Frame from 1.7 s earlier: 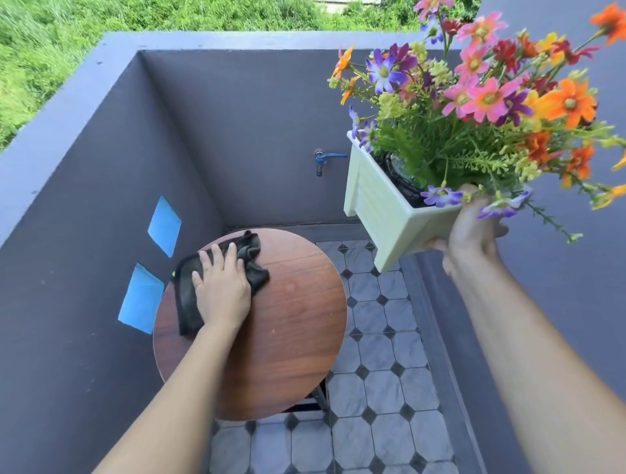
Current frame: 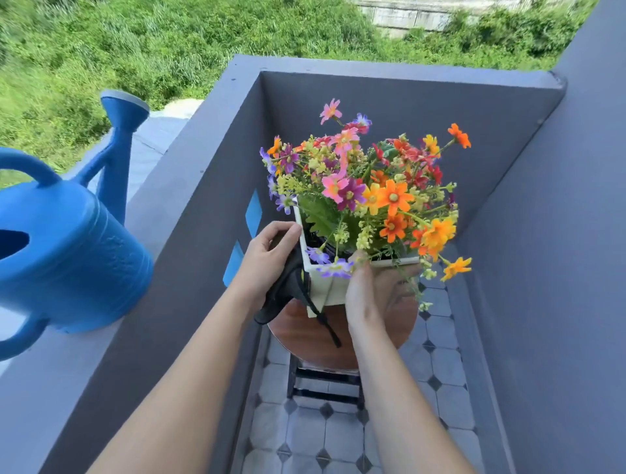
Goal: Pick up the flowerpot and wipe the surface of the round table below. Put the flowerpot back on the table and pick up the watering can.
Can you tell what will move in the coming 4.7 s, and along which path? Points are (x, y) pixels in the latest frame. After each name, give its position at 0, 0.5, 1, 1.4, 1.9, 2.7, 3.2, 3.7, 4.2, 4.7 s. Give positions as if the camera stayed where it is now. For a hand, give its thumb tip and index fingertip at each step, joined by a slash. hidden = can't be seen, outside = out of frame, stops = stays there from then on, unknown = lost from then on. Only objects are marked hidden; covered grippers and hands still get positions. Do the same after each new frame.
white flowerpot with colorful flowers: (357, 225) (357, 242) (352, 253) (355, 252) stops
black cloth: (288, 285) (285, 305) (286, 314) (286, 309) (267, 332) (158, 392) (86, 328) outside (24, 278) (42, 269)
blue watering can: (66, 249) (66, 249) (66, 249) (66, 249) (66, 249) (66, 249) (66, 249) (66, 249) (66, 249) (75, 278)
left hand: (299, 225)/(306, 232) (293, 236)/(302, 241) (298, 249)/(304, 254) (299, 248)/(305, 246) (277, 280)/(284, 269) (122, 306)/(182, 326) (35, 360)/(27, 271) outside (14, 175)/(24, 228) (36, 185)/(7, 200)

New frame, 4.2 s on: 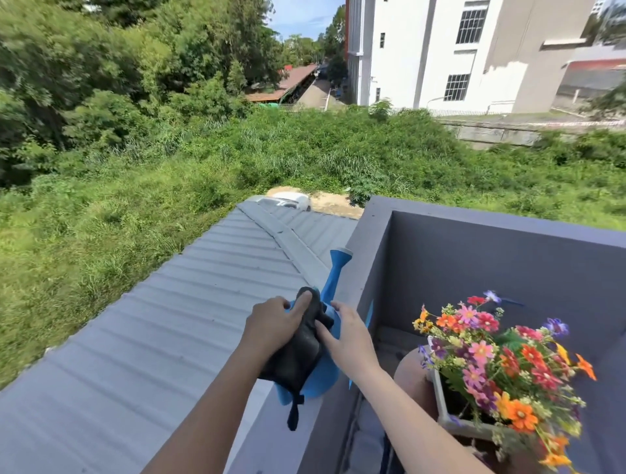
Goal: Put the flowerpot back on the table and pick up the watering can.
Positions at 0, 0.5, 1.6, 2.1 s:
black cloth: (297, 350) (310, 347) outside outside
blue watering can: (313, 360) (324, 357) outside outside
left hand: (312, 294)/(295, 318) (319, 301)/(297, 304) outside outside
right hand: (316, 321)/(329, 300) (335, 342)/(337, 303) outside outside

